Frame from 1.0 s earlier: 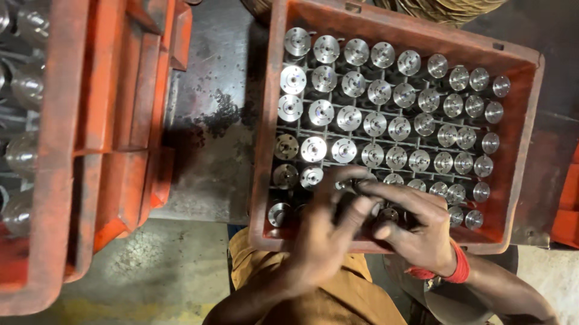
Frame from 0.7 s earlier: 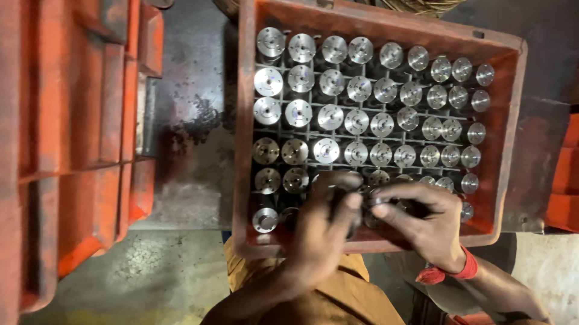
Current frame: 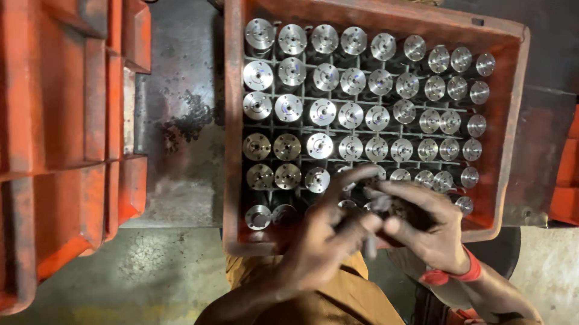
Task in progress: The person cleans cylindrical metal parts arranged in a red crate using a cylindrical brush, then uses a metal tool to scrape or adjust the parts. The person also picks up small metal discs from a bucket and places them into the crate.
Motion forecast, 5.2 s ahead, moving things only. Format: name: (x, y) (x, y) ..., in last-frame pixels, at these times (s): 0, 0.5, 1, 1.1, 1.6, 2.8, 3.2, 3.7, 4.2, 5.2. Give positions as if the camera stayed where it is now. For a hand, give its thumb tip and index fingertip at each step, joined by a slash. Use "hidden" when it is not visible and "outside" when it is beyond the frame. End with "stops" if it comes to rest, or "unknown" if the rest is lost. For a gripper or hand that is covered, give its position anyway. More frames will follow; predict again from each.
handful of small metal discs: (351, 221) (323, 204) (339, 210) (342, 211) (358, 218) hidden (397, 217) (385, 223) hidden hidden
small metal disc: (381, 205) (369, 213) (381, 213) (383, 213) (394, 212) (394, 212) hidden hidden hidden hidden
left hand: (368, 215)/(372, 179) (310, 174)/(328, 177) (397, 213)/(396, 169) (400, 209)/(400, 174) (352, 184)/(369, 186) (410, 209)/(409, 179) (419, 206)/(426, 203) (384, 192)/(397, 201) (418, 196)/(429, 189) (400, 236)/(398, 193)
right hand: (385, 222)/(382, 198) (389, 222)/(382, 217) (398, 230)/(391, 204) (407, 228)/(401, 208) (400, 212)/(403, 205) (443, 219)/(445, 201) (470, 222)/(481, 215) (454, 209)/(452, 201) (474, 224)/(475, 214) (401, 243)/(398, 224)

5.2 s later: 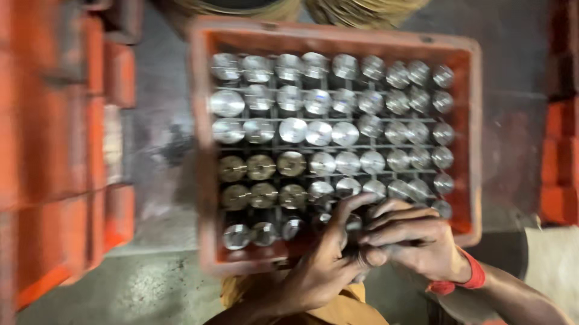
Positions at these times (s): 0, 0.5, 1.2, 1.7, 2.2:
handful of small metal discs: hidden (173, 247) (187, 241) (189, 243) hidden
left hand: (372, 246)/(369, 204) (103, 282)/(139, 189) (114, 261)/(188, 168) (123, 278)/(184, 177) (155, 247)/(219, 166)
right hand: (377, 254)/(371, 234) (250, 207)/(244, 197) (257, 259)/(242, 239) (276, 197)/(274, 191) (270, 242)/(257, 220)

